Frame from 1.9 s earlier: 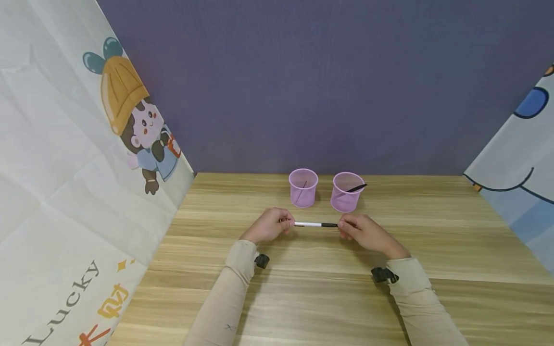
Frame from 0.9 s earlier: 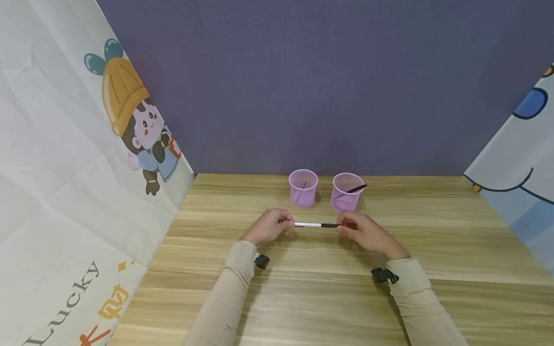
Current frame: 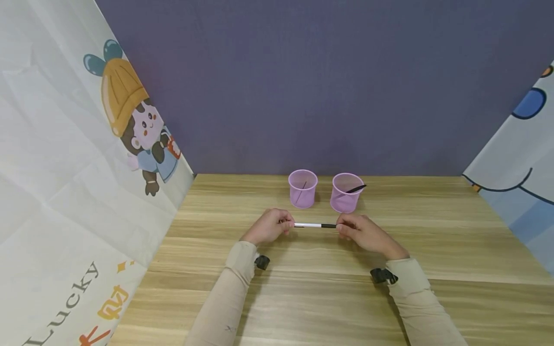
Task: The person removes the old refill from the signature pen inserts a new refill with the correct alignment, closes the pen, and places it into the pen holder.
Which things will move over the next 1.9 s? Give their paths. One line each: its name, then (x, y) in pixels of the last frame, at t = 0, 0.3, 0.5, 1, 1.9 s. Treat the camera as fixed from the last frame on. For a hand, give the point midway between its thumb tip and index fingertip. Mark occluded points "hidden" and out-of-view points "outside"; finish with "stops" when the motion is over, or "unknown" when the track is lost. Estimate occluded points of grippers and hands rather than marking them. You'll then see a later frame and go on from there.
right hand: (341, 232) (342, 232) (342, 232) (342, 231) (345, 221)

